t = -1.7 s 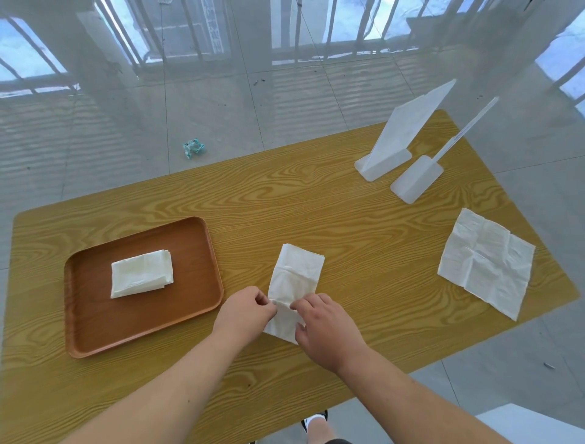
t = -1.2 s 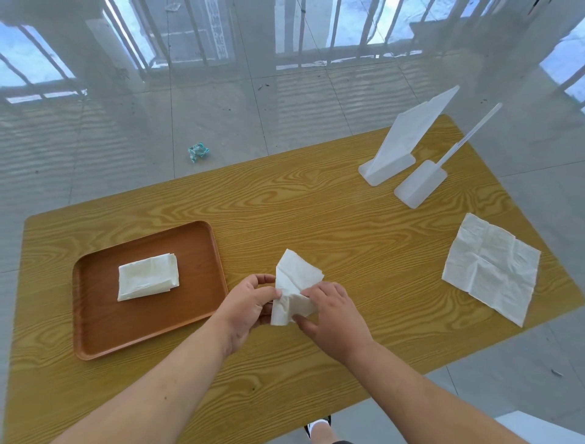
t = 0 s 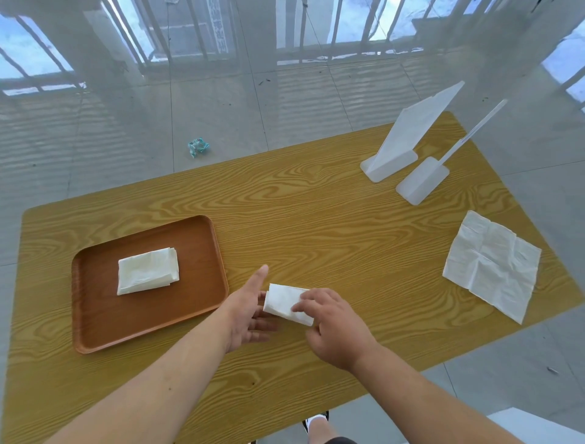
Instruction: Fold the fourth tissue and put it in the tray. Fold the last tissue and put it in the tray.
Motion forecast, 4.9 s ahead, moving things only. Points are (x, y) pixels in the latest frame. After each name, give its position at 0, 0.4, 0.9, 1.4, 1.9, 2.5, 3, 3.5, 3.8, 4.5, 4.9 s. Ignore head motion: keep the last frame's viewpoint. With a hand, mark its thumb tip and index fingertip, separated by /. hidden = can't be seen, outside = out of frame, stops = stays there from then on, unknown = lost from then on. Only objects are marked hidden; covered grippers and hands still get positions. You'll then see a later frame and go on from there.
white paper tissue: (289, 303) (294, 284) (192, 281) (146, 269) stops
white paper tissue: (493, 265) (493, 265) (493, 265) (493, 265) (493, 265) (425, 263) (300, 286) (296, 288) (293, 286) stops
left hand: (271, 271)/(281, 302) (281, 293)/(285, 290) (167, 279)/(175, 287) (136, 301)/(130, 296) (274, 320)/(275, 288) (313, 314)/(308, 276) (276, 334)/(268, 314) (286, 322)/(282, 321) (275, 295)/(268, 305) (280, 319)/(279, 292) (275, 317)/(278, 296)
right hand: (315, 325)/(294, 308) (310, 290)/(323, 282) (205, 286)/(202, 293) (188, 290)/(204, 302) (355, 297)/(369, 271) (385, 307)/(402, 279) (331, 324)/(326, 296) (310, 348)/(315, 307) (327, 306)/(335, 318) (309, 321)/(307, 308) (313, 302)/(317, 306)

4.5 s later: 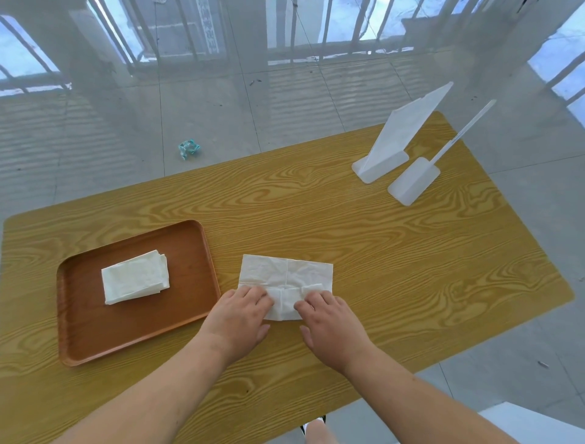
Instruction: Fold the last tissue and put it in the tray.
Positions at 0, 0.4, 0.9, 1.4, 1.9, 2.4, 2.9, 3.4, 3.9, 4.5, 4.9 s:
white paper tissue: (286, 287) (287, 287) (289, 285) (288, 285) (291, 286) (286, 307) (285, 304) (289, 247) (282, 284) (278, 274) (282, 287)
left hand: (273, 324)/(272, 296) (268, 322)/(271, 300) (272, 285)/(259, 298) (258, 283)/(257, 281) (265, 304)/(255, 299) (292, 305)/(279, 292) (272, 315)/(268, 300) (264, 244)/(262, 242) (268, 320)/(268, 319) (271, 307)/(263, 298) (275, 317)/(268, 294)
right hand: (303, 326)/(300, 313) (306, 307)/(311, 310) (312, 282)/(314, 283) (323, 296)/(316, 284) (326, 308)/(320, 289) (301, 309)/(303, 302) (299, 307)/(300, 307) (315, 251)/(313, 245) (316, 318)/(314, 318) (306, 304)/(305, 291) (306, 307)/(307, 311)

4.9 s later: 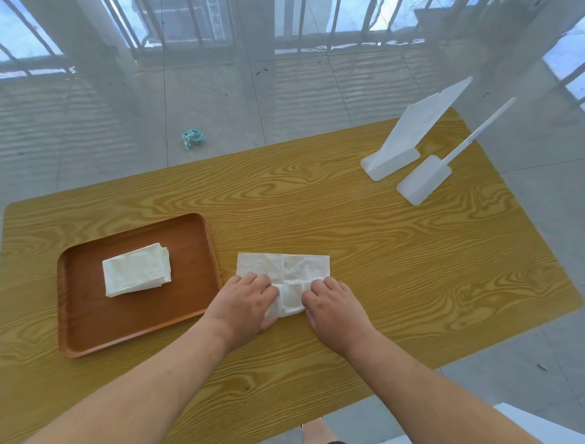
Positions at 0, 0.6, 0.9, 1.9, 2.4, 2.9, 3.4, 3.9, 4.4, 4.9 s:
white paper tissue: (284, 283) (284, 283) (282, 278) (283, 276) (284, 275) (282, 287) (286, 287) (296, 288) (287, 285) (288, 278)
left hand: (278, 315)/(272, 292) (277, 294)/(275, 291) (260, 278)/(256, 256) (266, 294)/(264, 274) (267, 290)/(253, 284) (260, 281)/(229, 271) (259, 272)/(253, 261) (280, 283)/(263, 276) (267, 277)/(263, 281) (270, 266)/(284, 270)
right hand: (310, 306)/(311, 310) (306, 292)/(305, 295) (314, 289)/(308, 266) (309, 314)/(314, 277) (293, 326)/(312, 285) (294, 340)/(309, 297) (292, 339)/(307, 297) (295, 336)/(310, 296) (311, 331)/(308, 311) (302, 282)/(308, 274)

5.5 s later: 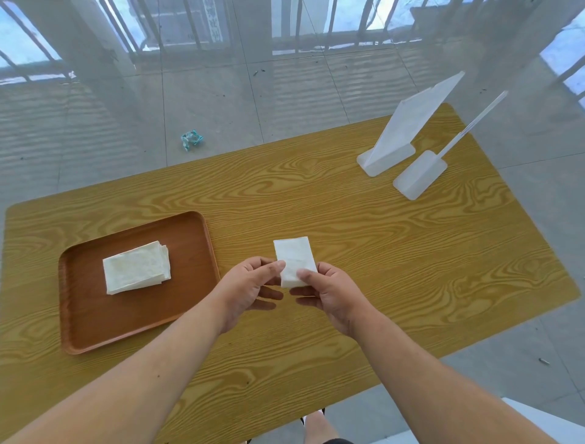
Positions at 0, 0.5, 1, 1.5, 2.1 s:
white paper tissue: (295, 261) (284, 305) (219, 284) (128, 269) (134, 271)
left hand: (285, 262)/(282, 267) (286, 286)/(270, 274) (210, 280)/(209, 272) (111, 258)/(106, 265) (138, 300)/(125, 268)
right hand: (297, 273)/(294, 275) (291, 315)/(281, 291) (234, 290)/(235, 289) (147, 257)/(155, 266) (150, 305)/(150, 268)

